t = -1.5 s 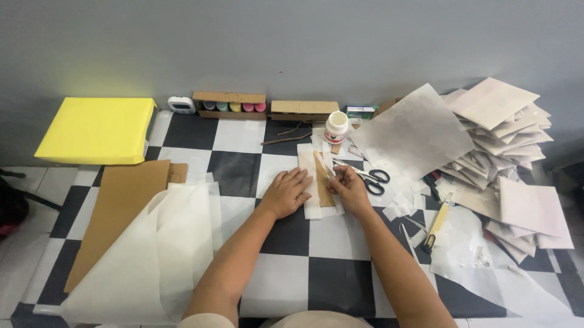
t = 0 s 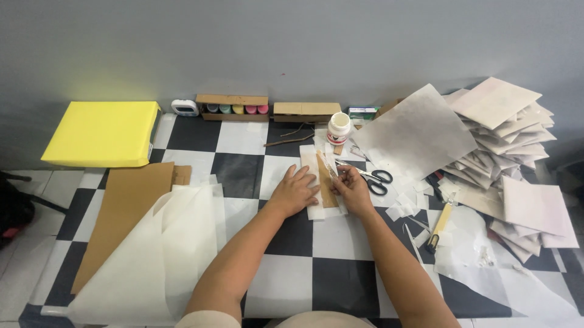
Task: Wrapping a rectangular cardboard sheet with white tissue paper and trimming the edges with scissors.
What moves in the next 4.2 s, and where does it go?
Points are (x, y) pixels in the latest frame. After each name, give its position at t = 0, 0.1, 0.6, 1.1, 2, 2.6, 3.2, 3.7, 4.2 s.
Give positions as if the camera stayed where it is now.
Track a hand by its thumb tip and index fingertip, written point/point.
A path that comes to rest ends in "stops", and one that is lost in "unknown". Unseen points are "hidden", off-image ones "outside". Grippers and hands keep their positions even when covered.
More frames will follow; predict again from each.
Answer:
cardboard piece wrapped in white tissue paper: (323, 183) (323, 183) (323, 183) (322, 183) (297, 186) (293, 190) (292, 191) (292, 191) (288, 176)
wooden glue stick: (331, 171) (331, 171) (336, 172) (356, 121) (360, 157) (362, 157) (351, 154) (350, 111) (336, 117)
left hand: (317, 202)/(319, 188) (318, 202)/(319, 193) (317, 215)/(320, 207) (320, 191)/(300, 172) (304, 203)/(304, 170) (298, 210)/(305, 175) (298, 210)/(305, 176) (299, 210)/(306, 176) (273, 182)/(278, 167)
right hand: (334, 181)/(337, 168) (334, 182)/(338, 168) (336, 178)/(340, 166) (366, 125)/(366, 122) (373, 171)/(375, 165) (386, 169)/(387, 168) (355, 152)/(355, 151) (359, 102)/(359, 97) (369, 140)/(372, 145)

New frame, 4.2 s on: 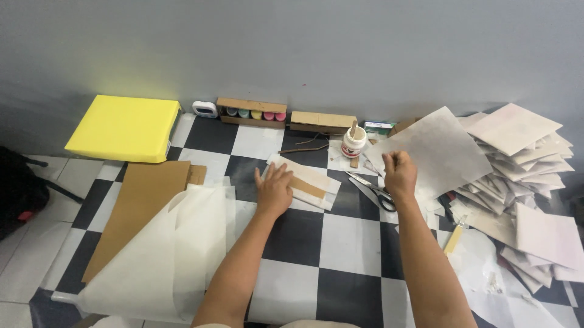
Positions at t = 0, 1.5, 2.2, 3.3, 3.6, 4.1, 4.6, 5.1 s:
black-handled scissors: (376, 191) (377, 187) (378, 195) (357, 208) (356, 208) (356, 206) (358, 208) (357, 212)
left hand: (286, 188)/(292, 173) (310, 191)/(310, 178) (319, 185)/(317, 170) stops
right hand: (385, 155)/(387, 159) (368, 195)/(371, 196) (396, 210)/(387, 196) (374, 218)/(362, 203) (374, 218)/(362, 204) (377, 216)/(363, 203) (376, 218)/(363, 206) (373, 224)/(362, 211)

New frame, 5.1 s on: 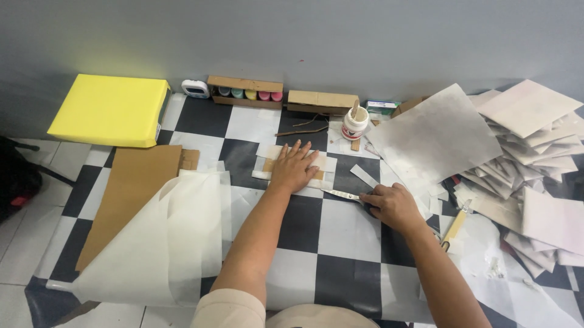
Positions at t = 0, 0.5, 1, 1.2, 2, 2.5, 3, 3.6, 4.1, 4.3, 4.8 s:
cardboard piece wrapped in white tissue paper: (295, 167) (295, 167) (295, 168) (295, 168) (294, 168) (294, 168) (294, 169) (298, 175) (306, 182) (311, 189) (313, 185)
black-handled scissors: (357, 199) (355, 202) (368, 186) (363, 182) (360, 175) (360, 174) (363, 180) (368, 178) (357, 192) (356, 194) (367, 193)
left hand: (317, 167)/(317, 153) (317, 167)/(317, 152) (317, 171)/(320, 158) (316, 171)/(320, 158) (316, 171)/(319, 158) (316, 172)/(319, 158) (316, 171)/(318, 158) (318, 167)/(310, 154) (316, 167)/(309, 159) (318, 170)/(311, 164) (316, 163)/(324, 148)
right hand: (374, 209)/(362, 196) (372, 212)/(360, 200) (381, 204)/(377, 182) (378, 200)/(374, 179) (370, 193)/(369, 173) (371, 190)/(369, 172) (376, 188)/(367, 175) (374, 196)/(375, 179) (363, 212)/(367, 196) (362, 214)/(366, 196) (373, 214)/(376, 192)

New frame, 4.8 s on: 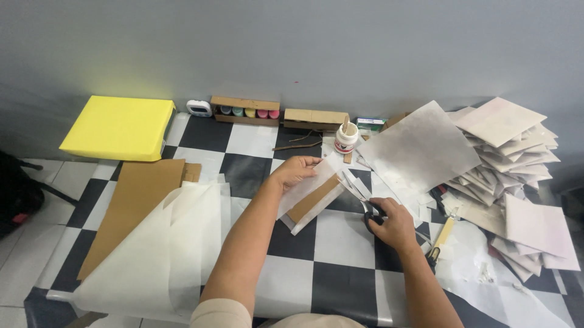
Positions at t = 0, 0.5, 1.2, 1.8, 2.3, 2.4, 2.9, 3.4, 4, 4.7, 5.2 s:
cardboard piece wrapped in white tissue paper: (312, 196) (320, 198) (322, 199) (320, 195) (325, 192) (329, 190) (342, 170) (326, 162) (304, 158) (295, 164) (298, 165)
black-handled scissors: (363, 201) (360, 200) (359, 202) (371, 186) (368, 190) (369, 189) (385, 186) (369, 179) (357, 197) (342, 199) (342, 199)
left hand: (314, 175)/(321, 161) (324, 179)/(332, 166) (326, 181)/(334, 170) (323, 173)/(331, 162) (332, 174)/(337, 160) (330, 170)/(332, 151) (347, 187)/(346, 202) (334, 177)/(334, 181) (309, 170)/(311, 177) (318, 169)/(317, 174) (318, 171)/(322, 176)
right hand: (370, 221)/(371, 200) (362, 215)/(365, 193) (358, 213)/(360, 196) (358, 203)/(365, 188) (341, 197)/(355, 190) (345, 192)/(361, 189) (358, 179)/(375, 183) (349, 186)/(359, 180) (355, 214)/(360, 193) (334, 214)/(341, 202) (334, 213)/(341, 203)

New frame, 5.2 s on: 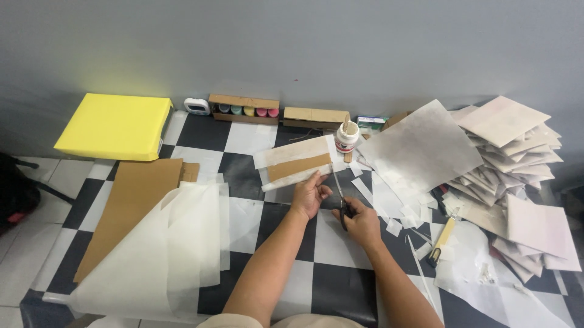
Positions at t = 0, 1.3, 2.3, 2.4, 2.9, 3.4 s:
cardboard piece wrapped in white tissue paper: (298, 164) (348, 176) (323, 170) (313, 166) (301, 164) (304, 163)
black-handled scissors: (342, 199) (386, 187) (370, 183) (372, 181) (372, 197) (364, 198)
left hand: (318, 170)/(322, 175) (330, 176)/(330, 175) (335, 183)/(333, 185) (327, 177)/(326, 179) (310, 171)/(308, 177) (310, 169)/(309, 177)
right hand: (335, 213)/(342, 203) (365, 185)/(377, 184) (351, 188)/(362, 184) (354, 195)/(363, 185) (374, 215)/(376, 195) (365, 215)/(367, 193)

